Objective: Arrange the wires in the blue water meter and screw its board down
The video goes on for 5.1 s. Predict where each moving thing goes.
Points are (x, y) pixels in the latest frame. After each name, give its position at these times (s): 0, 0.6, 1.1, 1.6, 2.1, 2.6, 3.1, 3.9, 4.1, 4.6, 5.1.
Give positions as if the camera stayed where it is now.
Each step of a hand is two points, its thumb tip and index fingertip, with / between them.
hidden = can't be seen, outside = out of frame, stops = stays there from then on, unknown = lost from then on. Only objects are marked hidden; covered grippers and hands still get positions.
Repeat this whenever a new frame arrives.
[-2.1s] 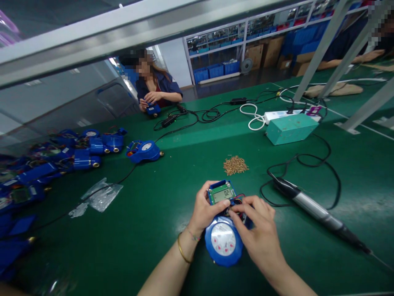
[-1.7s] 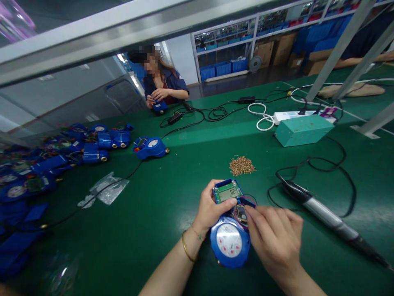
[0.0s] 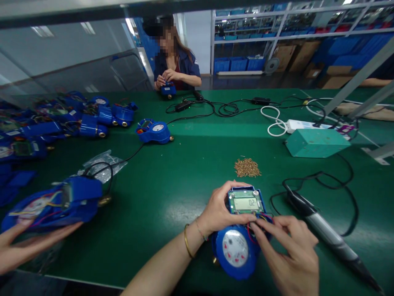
green LCD circuit board in blue tray: (245, 201) (247, 203) (247, 204) (245, 205) (246, 204) (246, 204) (247, 204) (251, 206) (251, 207) (252, 207) (249, 205)
left hand: (259, 222)/(250, 188) (262, 227)/(252, 189) (261, 228)/(251, 190) (259, 232)/(251, 191) (255, 225)/(253, 192) (254, 223)/(252, 192) (253, 223)/(253, 192) (258, 226)/(257, 194) stops
right hand: (255, 227)/(257, 220) (255, 231)/(258, 229) (252, 227)/(255, 225) (254, 214)/(256, 228) (254, 216)/(256, 229) (251, 215)/(255, 229) (274, 226)/(271, 222) (262, 221)/(260, 220) (261, 222)/(261, 223) (263, 221)/(260, 223) (260, 219)/(258, 221)

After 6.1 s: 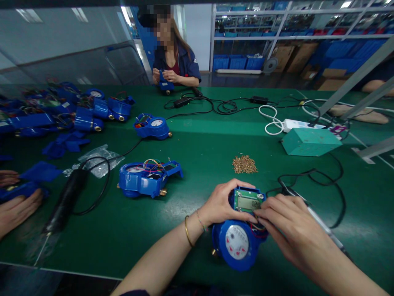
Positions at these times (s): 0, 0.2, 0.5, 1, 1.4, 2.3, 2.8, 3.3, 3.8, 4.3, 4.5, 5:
blue water meter with white dial: (239, 234) (239, 235) (239, 235) (240, 236) (240, 236) (243, 237) (244, 237) (244, 237) (248, 238) stops
right hand: (260, 217)/(255, 219) (261, 213)/(257, 218) (259, 211)/(258, 218) (257, 213)/(257, 219) (264, 214)/(262, 217) (263, 217)/(265, 220) (263, 216)/(264, 216) (262, 215)/(262, 215) (268, 228)/(263, 222) (265, 227)/(262, 229) (263, 226)/(261, 227) (261, 227)/(260, 230)

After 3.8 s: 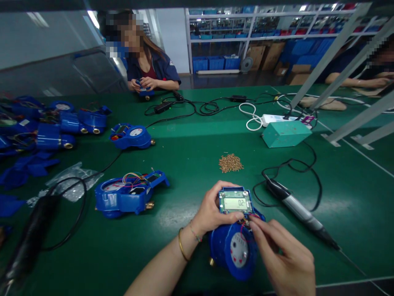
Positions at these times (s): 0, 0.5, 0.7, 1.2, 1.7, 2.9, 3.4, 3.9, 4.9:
green LCD circuit board in blue tray: (235, 201) (235, 203) (235, 202) (236, 203) (238, 206) (242, 212) stops
left hand: (246, 220)/(237, 190) (246, 221)/(238, 191) (247, 222)/(238, 191) (248, 222)/(238, 190) (250, 230)/(240, 194) (257, 234)/(245, 196) (261, 239)/(246, 198) stops
right hand: (254, 228)/(249, 223) (251, 227)/(249, 230) (250, 227)/(248, 228) (248, 228)/(247, 231) (247, 227)/(248, 235) (256, 226)/(255, 229) (256, 228)/(253, 232) (255, 226)/(253, 229) (256, 226)/(251, 232)

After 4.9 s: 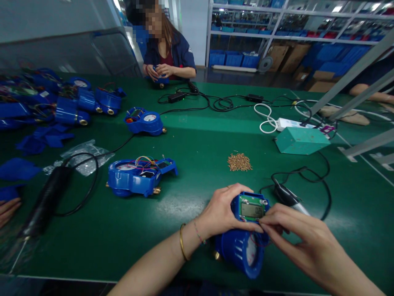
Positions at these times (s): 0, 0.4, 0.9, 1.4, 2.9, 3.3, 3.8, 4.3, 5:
green LCD circuit board in blue tray: (252, 209) (251, 206) (248, 203) (246, 202) (244, 195) (244, 196) (243, 195) (244, 195) (243, 199)
left hand: (270, 237)/(257, 196) (270, 234)/(256, 194) (266, 231)/(255, 194) (260, 224)/(251, 195) (257, 207)/(244, 189) (257, 215)/(244, 189) (258, 206)/(243, 190) (259, 208)/(244, 190) (258, 214)/(242, 191)
right hand: (267, 224)/(262, 229) (267, 222)/(260, 224) (262, 222)/(255, 221) (259, 221)/(254, 223) (251, 209)/(248, 216) (253, 209)/(248, 217) (254, 214)/(259, 213) (255, 214)/(251, 215) (266, 226)/(270, 215)

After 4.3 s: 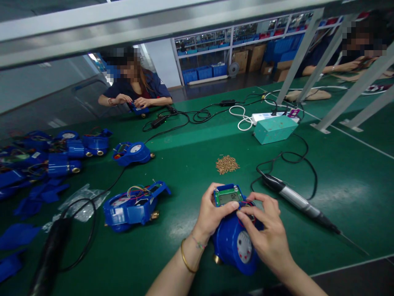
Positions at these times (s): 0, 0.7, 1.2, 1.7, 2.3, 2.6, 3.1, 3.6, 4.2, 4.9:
blue water meter with white dial: (236, 237) (239, 237) (227, 236) (215, 243) (214, 243) (213, 243) (212, 242) (212, 240) (216, 238) (215, 238)
green LCD circuit board in blue tray: (228, 197) (228, 200) (214, 207) (207, 213) (208, 214) (206, 215) (205, 213) (203, 213) (203, 213) (200, 212)
left hand: (240, 204)/(228, 192) (241, 211)/(227, 193) (227, 219)/(213, 194) (223, 227)/(208, 198) (224, 231)/(208, 199) (223, 229)/(207, 199) (222, 227)/(207, 198) (218, 225)/(205, 197) (216, 228)/(204, 198) (213, 227)/(202, 198)
right hand: (241, 211)/(239, 213) (259, 219)/(265, 207) (232, 214)/(232, 197) (231, 223)/(233, 216) (221, 210)/(230, 219) (225, 210)/(232, 218) (226, 208)/(231, 215) (221, 210)/(222, 217) (221, 207)/(214, 211) (219, 209)/(222, 210)

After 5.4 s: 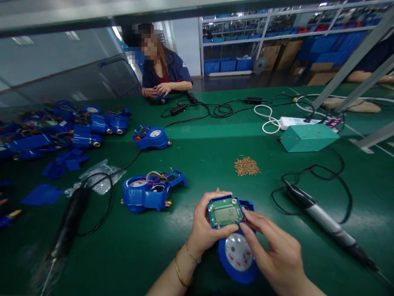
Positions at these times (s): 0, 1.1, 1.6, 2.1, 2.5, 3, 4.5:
left hand: (241, 229)/(228, 198) (241, 236)/(230, 202) (238, 234)/(227, 199) (233, 233)/(224, 200) (239, 236)/(230, 201) (246, 235)/(234, 200) unknown
right hand: (246, 226)/(242, 218) (243, 226)/(230, 214) (241, 222)/(231, 225) (244, 222)/(235, 227) (243, 221)/(240, 229) (246, 221)/(244, 230) unknown

